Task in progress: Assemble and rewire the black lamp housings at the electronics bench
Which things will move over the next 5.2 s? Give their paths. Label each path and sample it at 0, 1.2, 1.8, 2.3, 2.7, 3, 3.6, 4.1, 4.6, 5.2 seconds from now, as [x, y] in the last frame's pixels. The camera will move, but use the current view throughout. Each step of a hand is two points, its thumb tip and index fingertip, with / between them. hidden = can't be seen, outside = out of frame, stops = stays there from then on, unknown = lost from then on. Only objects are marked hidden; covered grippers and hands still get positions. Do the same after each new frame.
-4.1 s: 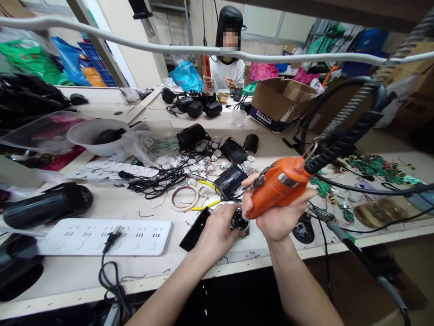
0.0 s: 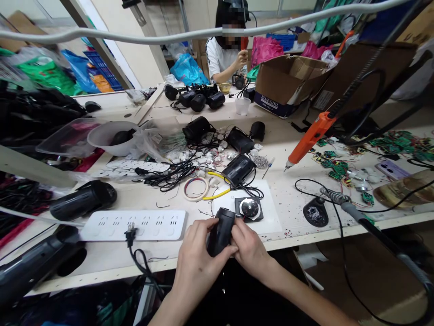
black lamp housing half with cord: [221, 233] [222, 224] [224, 226] [221, 219] [218, 216] [218, 218] [217, 218] [209, 219] [215, 217] [211, 226]
round lamp module with silver motor: [250, 207] [250, 207] [248, 208] [232, 216] [222, 213] [221, 213] [221, 212] [214, 216] [217, 212] [221, 208]
small green circuit board: hidden [224, 232] [222, 236] [229, 234] [227, 235] [226, 236] [232, 231] [226, 234] [229, 232] [235, 226]
left hand: [231, 243]/[218, 223] [223, 244]/[228, 227] [227, 252]/[224, 236] [219, 232]/[223, 230] [216, 232]/[224, 230] [226, 242]/[228, 236] [221, 242]/[234, 230] [213, 240]/[223, 232] [225, 244]/[223, 229] [220, 233]/[199, 214]
right hand: [235, 235]/[228, 239] [241, 238]/[234, 245] [253, 220]/[249, 219] [248, 226]/[238, 221] [237, 212]/[234, 217] [234, 211]/[233, 217] [233, 210]/[235, 212] [228, 214]/[227, 216] [231, 211]/[232, 215] [231, 205]/[235, 207]

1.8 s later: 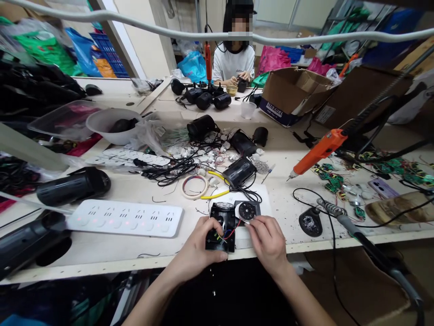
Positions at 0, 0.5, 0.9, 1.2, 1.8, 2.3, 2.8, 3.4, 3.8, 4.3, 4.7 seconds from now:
black lamp housing half with cord: [221, 227] [218, 220] [216, 217] [216, 219] [215, 219] [207, 219] [213, 217] [209, 226] [210, 229] stops
round lamp module with silver motor: [247, 211] [232, 218] [221, 213] [220, 214] [220, 213] [212, 216] [216, 212] [220, 209] [215, 215] stops
small green circuit board: [218, 237] [225, 236] [223, 237] [222, 238] [229, 233] [223, 236] [226, 234] [232, 229] [230, 233] stops
left hand: [222, 254]/[220, 237] [216, 234]/[219, 231] [213, 233]/[221, 231] [222, 244]/[224, 238] [217, 244]/[231, 232] [209, 240]/[220, 233] [221, 246]/[221, 230] [217, 234]/[198, 213] [216, 239]/[202, 212] stops
right hand: [251, 224]/[247, 222] [246, 229]/[237, 224] [236, 214]/[233, 219] [233, 213]/[232, 219] [232, 212]/[233, 214] [226, 215]/[225, 217] [230, 212]/[230, 217] [230, 207]/[233, 209] [226, 211]/[229, 214] [226, 213]/[229, 215] [227, 215]/[230, 218]

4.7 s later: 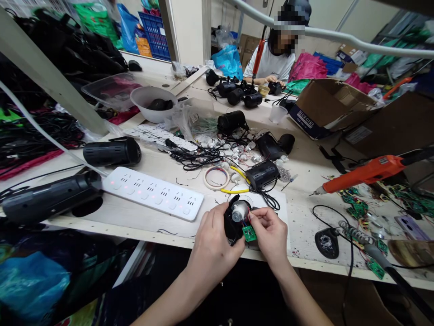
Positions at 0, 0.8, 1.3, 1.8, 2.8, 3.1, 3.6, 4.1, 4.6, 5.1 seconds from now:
small green circuit board: [249, 234] [248, 233] [252, 232] [249, 230] [250, 226] [248, 226] [245, 226] [248, 226] [258, 223] [252, 231]
right hand: [249, 213]/[251, 216] [248, 213]/[248, 216] [248, 212]/[249, 214] [246, 212]/[247, 214] [245, 208]/[246, 211] [244, 208]/[244, 210] [243, 207]/[242, 211] [249, 210]/[243, 209] [252, 221]/[241, 211] [248, 227]/[240, 211]

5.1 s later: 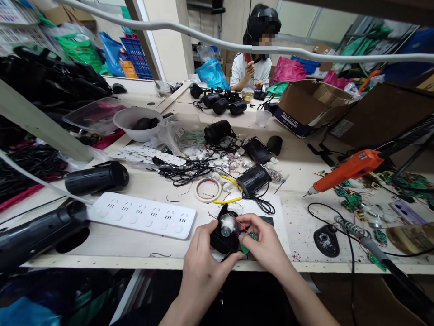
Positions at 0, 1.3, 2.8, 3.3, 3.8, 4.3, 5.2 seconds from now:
black lamp housing half with cord: [224, 235] [221, 235] [227, 224] [227, 221] [228, 224] [219, 222] [220, 222]
round lamp module with silver motor: [228, 225] [224, 223] [228, 222] [228, 221] [228, 221] [219, 222] [220, 222]
small green circuit board: [248, 241] hidden [224, 233] [220, 235] [224, 238] stops
left hand: [236, 248]/[218, 224] [230, 248]/[215, 223] [228, 244]/[220, 230] [227, 245]/[220, 227] [220, 250]/[219, 231] [216, 245]/[221, 237] [218, 245]/[223, 240]
right hand: [243, 237]/[235, 222] [225, 213]/[221, 218] [231, 241]/[226, 233] [224, 233]/[216, 231] [237, 243]/[220, 235] [236, 263]/[235, 262] [241, 246]/[233, 245]

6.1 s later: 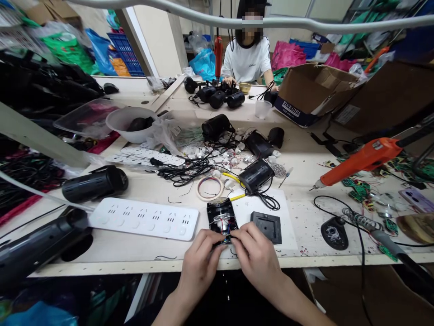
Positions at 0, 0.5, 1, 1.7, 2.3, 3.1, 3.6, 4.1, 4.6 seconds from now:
black lamp housing half with cord: [222, 220] [221, 219] [221, 222] [220, 223] [222, 226] stops
black lamp housing cover with bracket: [256, 176] [256, 176] [254, 176] [256, 176] [239, 210] [237, 215] [231, 220] [225, 222] [225, 222]
left hand: [221, 243]/[225, 239] [219, 244]/[225, 241] [215, 243]/[218, 240] [214, 245]/[210, 227] [233, 245]/[212, 198] [240, 243]/[211, 196] stops
right hand: [238, 238]/[228, 235] [234, 240]/[226, 242] [248, 184]/[264, 162] [250, 191]/[263, 164] [249, 236]/[248, 188] [245, 238]/[244, 195] [242, 240]/[235, 203] [235, 242]/[225, 208] [234, 243]/[222, 210]

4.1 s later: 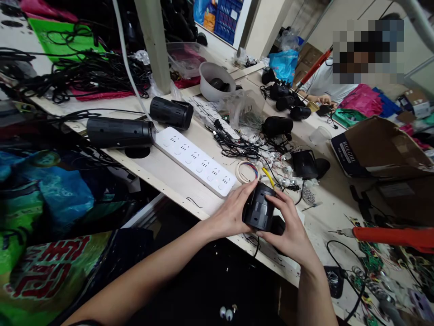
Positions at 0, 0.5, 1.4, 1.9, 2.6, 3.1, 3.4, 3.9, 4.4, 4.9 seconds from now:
black lamp housing half with cord: [252, 210] [252, 210] [257, 211] [253, 210] [253, 220] [257, 234] [269, 251] [286, 290] [303, 317] outside
black lamp housing cover with bracket: [260, 207] [260, 207] [262, 204] [256, 204] [254, 216] [259, 229] [273, 247] [292, 287] [311, 313] outside
left hand: [261, 234]/[258, 180] [256, 232]/[258, 179] [267, 211]/[250, 174] [266, 210]/[246, 174] [256, 217]/[251, 186] [254, 241]/[256, 204] [264, 254]/[268, 225] [303, 280]/[299, 272] [238, 276]/[227, 283] [226, 270]/[226, 275]
right hand: [258, 227]/[266, 197] [256, 228]/[263, 196] [255, 232]/[262, 194] [254, 223]/[269, 206] [265, 219]/[274, 201] [267, 228]/[279, 216] [290, 254]/[297, 239] [306, 296]/[307, 264] [305, 320]/[330, 303] outside

